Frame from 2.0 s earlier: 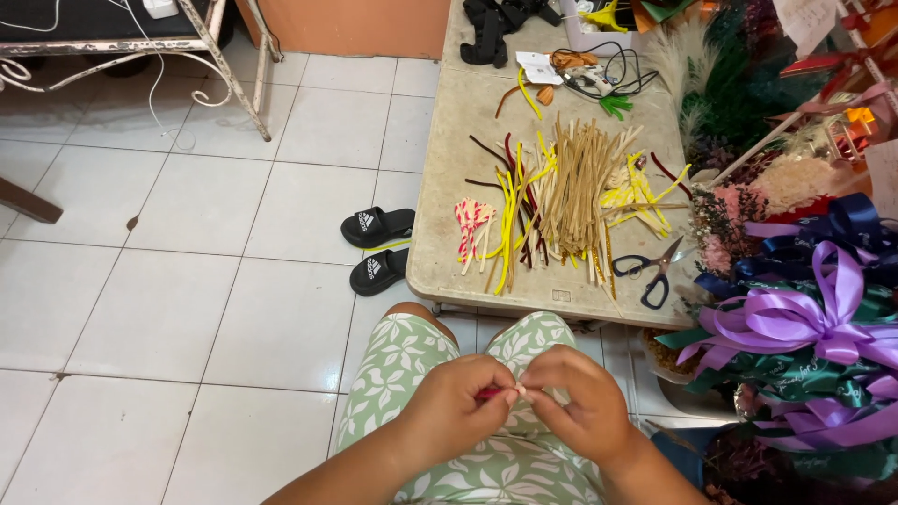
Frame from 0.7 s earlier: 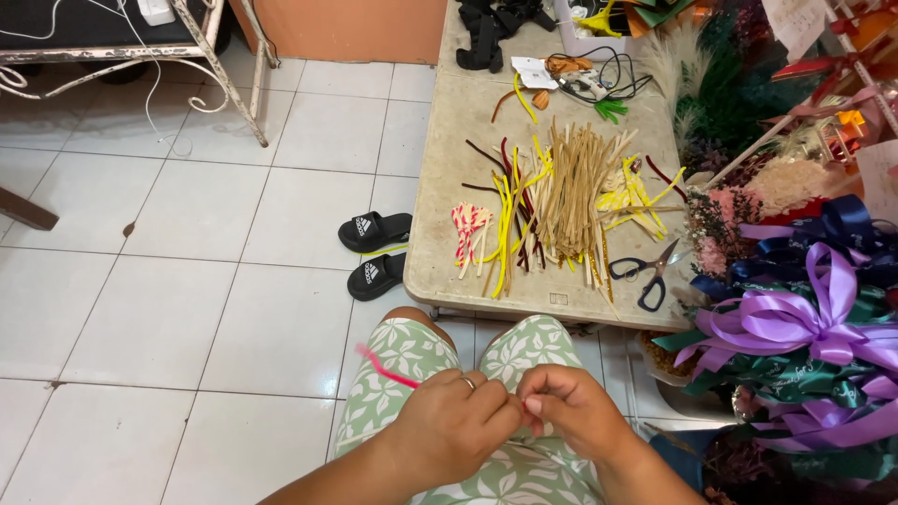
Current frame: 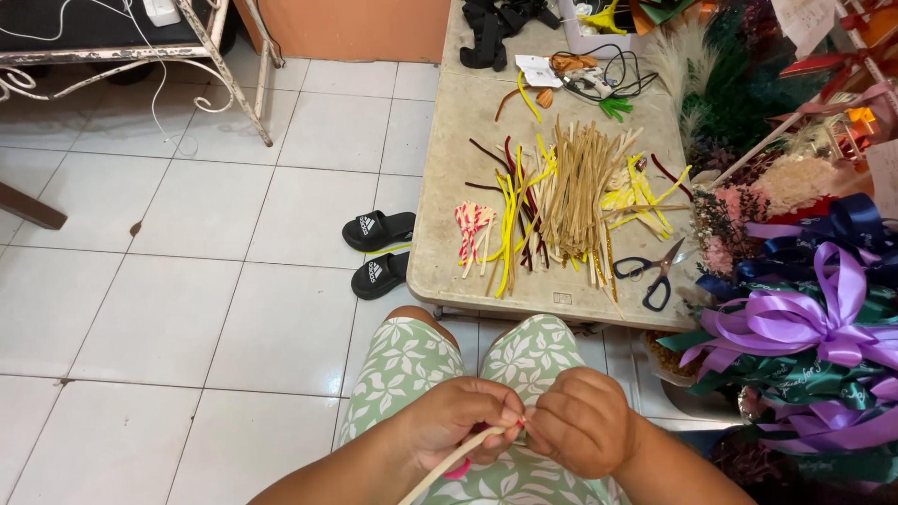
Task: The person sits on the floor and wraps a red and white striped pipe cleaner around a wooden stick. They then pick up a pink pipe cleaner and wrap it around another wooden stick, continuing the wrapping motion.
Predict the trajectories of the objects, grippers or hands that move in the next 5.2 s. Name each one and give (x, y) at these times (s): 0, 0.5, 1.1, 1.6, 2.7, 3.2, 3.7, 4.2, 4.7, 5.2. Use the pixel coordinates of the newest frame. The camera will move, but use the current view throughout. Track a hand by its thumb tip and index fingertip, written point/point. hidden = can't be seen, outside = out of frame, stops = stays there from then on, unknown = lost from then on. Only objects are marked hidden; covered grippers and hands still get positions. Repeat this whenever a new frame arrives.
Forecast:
pink and cream twisted pipe cleaners: (470, 446) (463, 448) (547, 323) (538, 349) (523, 361) (529, 380) (498, 351) (510, 401) (483, 345) (506, 383)
left hand: (513, 420)/(513, 420) (512, 430)/(513, 438) (540, 324)/(546, 316) (529, 335)/(531, 324) (503, 357)/(497, 356) (508, 365)/(526, 335) (494, 340)/(490, 345) (497, 387)/(508, 368) (485, 340)/(471, 352) (493, 355)/(494, 356)
right hand: (527, 431)/(534, 416) (538, 439)/(528, 432) (537, 347)/(554, 301) (559, 327)/(527, 325) (509, 365)/(517, 361) (525, 368)/(529, 363) (501, 358)/(503, 350) (508, 388)/(510, 390) (493, 355)/(496, 354) (501, 365)/(505, 368)

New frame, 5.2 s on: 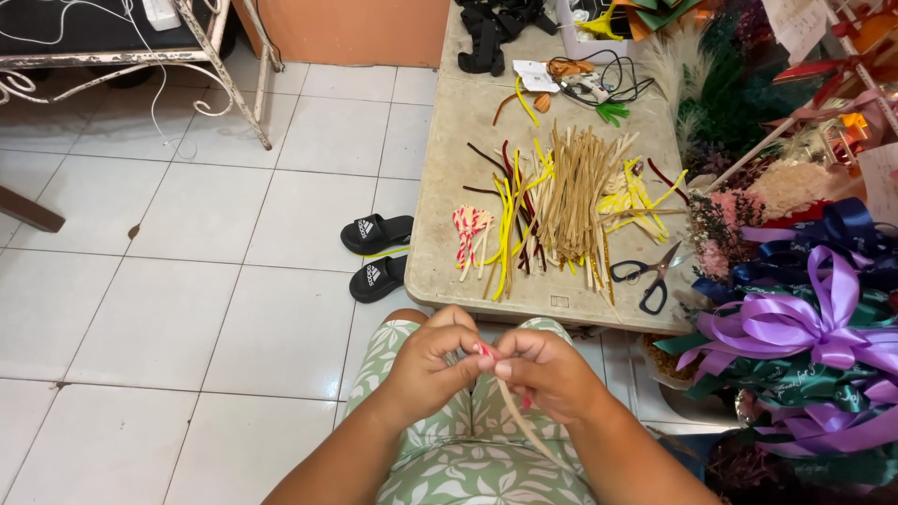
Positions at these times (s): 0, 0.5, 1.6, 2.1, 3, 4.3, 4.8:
pink and cream twisted pipe cleaners: (502, 384) (496, 366) (495, 353) (500, 364) (504, 376) (497, 368) (480, 344)
left hand: (489, 356)/(490, 358) (493, 366)/(509, 335) (482, 342)/(484, 343) (495, 367)/(509, 353) (493, 355)/(502, 347) (496, 372)/(509, 355) (480, 337)/(482, 345)

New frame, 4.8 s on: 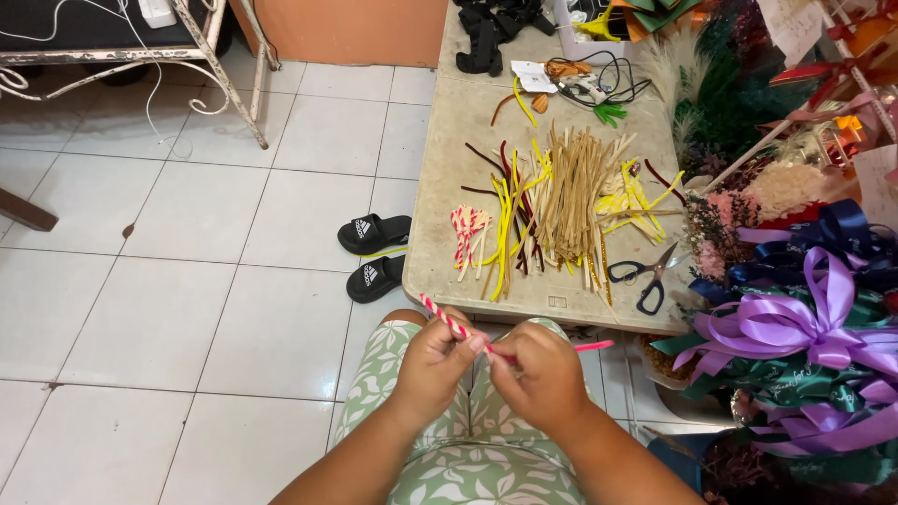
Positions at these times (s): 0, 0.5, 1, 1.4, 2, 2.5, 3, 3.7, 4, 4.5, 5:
pink and cream twisted pipe cleaners: (480, 344) (476, 338) (490, 357) (461, 320) (461, 323) (483, 350) (482, 336) (479, 335) (464, 313) (471, 330) (475, 341)
left hand: (479, 337)/(481, 345) (481, 338)/(486, 337) (494, 361)/(503, 355) (477, 332)/(483, 335) (481, 341)/(474, 348) (495, 362)/(502, 355) (493, 352)/(501, 322) (491, 353)/(506, 334) (482, 337)/(480, 345) (491, 351)/(499, 346) (494, 361)/(510, 353)
right hand: (493, 353)/(497, 356) (492, 354)/(494, 349) (502, 373)/(509, 372) (494, 348)/(499, 351) (489, 355)/(493, 349) (499, 368)/(506, 371) (500, 356)/(508, 359) (499, 360)/(505, 360) (489, 353)/(492, 351) (495, 363)/(501, 366) (499, 365)/(506, 373)

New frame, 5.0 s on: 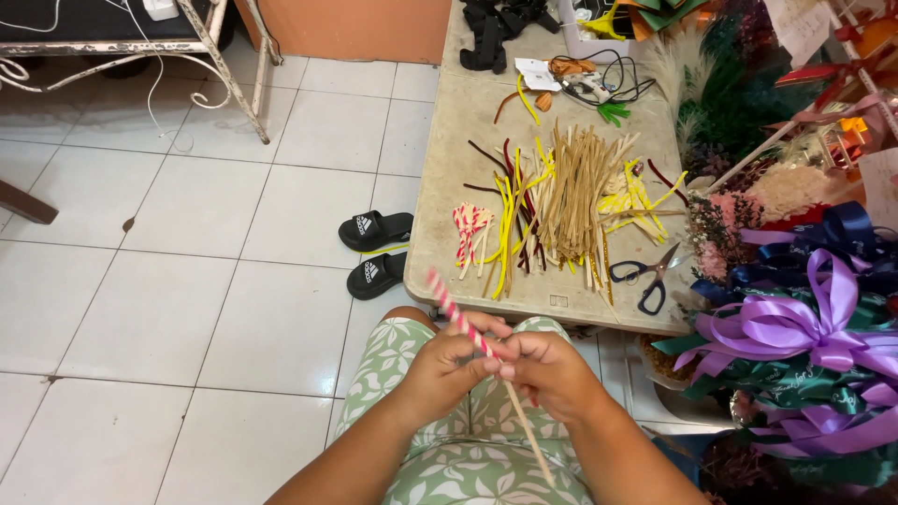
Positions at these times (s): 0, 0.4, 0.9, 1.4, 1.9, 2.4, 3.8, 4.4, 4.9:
pink and cream twisted pipe cleaners: (477, 339) (443, 310) (451, 308) (466, 334) (445, 307) (440, 294) (428, 278) (433, 279) (423, 282)
left hand: (497, 360)/(513, 352) (479, 330)/(480, 329) (489, 342)/(492, 338) (499, 364)/(509, 353) (491, 345)/(491, 342) (484, 332)/(474, 344) (486, 335)/(488, 337) (487, 343)/(491, 337) (480, 334)/(477, 345)
right hand: (501, 364)/(507, 372) (491, 346)/(494, 346) (489, 358)/(496, 358) (501, 369)/(506, 370) (497, 356)/(502, 360) stops

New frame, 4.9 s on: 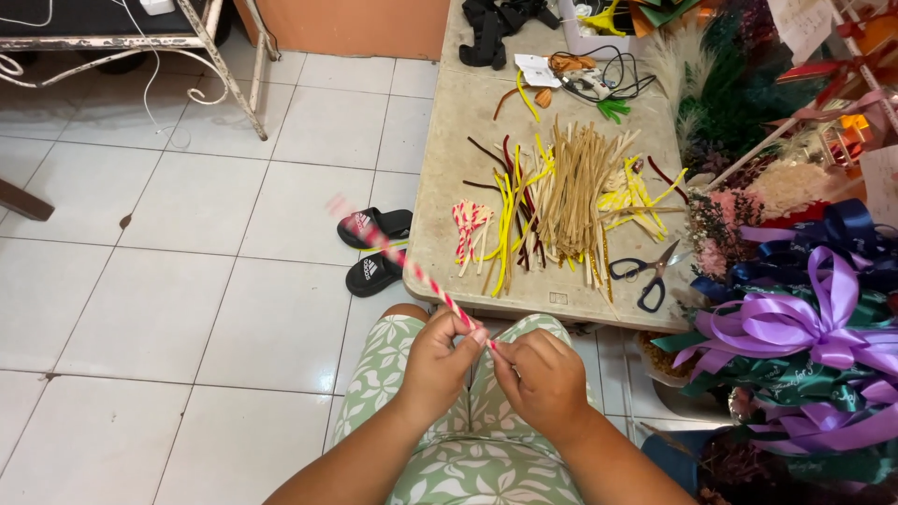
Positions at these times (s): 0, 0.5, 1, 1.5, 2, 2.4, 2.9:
pink and cream twisted pipe cleaners: (425, 279) (418, 298) (389, 329) (433, 269) (377, 307) (368, 328) (392, 287)
left hand: (482, 332)/(478, 342) (488, 336)/(488, 333) (496, 347)/(503, 340) (499, 353)/(505, 332) (482, 330)/(479, 332) (492, 347)/(498, 344) (489, 341)/(491, 339)

